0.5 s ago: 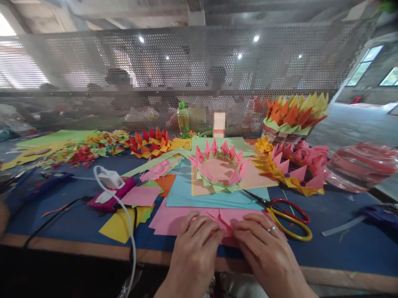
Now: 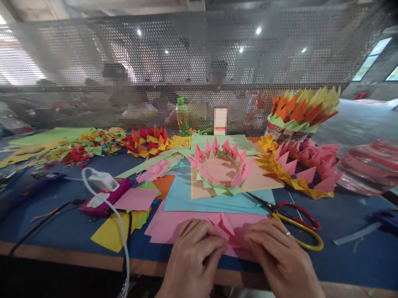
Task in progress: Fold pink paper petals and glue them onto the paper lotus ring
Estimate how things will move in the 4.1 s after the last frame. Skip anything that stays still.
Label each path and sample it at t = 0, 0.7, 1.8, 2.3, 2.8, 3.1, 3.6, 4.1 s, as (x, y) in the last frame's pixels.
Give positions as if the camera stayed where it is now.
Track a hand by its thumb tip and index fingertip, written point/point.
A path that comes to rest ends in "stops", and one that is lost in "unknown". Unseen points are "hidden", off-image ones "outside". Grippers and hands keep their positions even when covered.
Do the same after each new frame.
left hand: (222, 243)/(228, 250) (220, 241)/(227, 250) (223, 242)/(229, 249) (223, 242)/(229, 249) (221, 242)/(226, 249) (221, 237)/(222, 243) (219, 230)/(220, 239) (219, 229)/(219, 238)
right hand: (250, 240)/(245, 244) (252, 239)/(262, 253) (256, 238)/(268, 255) (246, 240)/(249, 238) (243, 244)/(238, 246) (241, 241)/(238, 243) (239, 240)/(242, 244) (242, 236)/(243, 240)

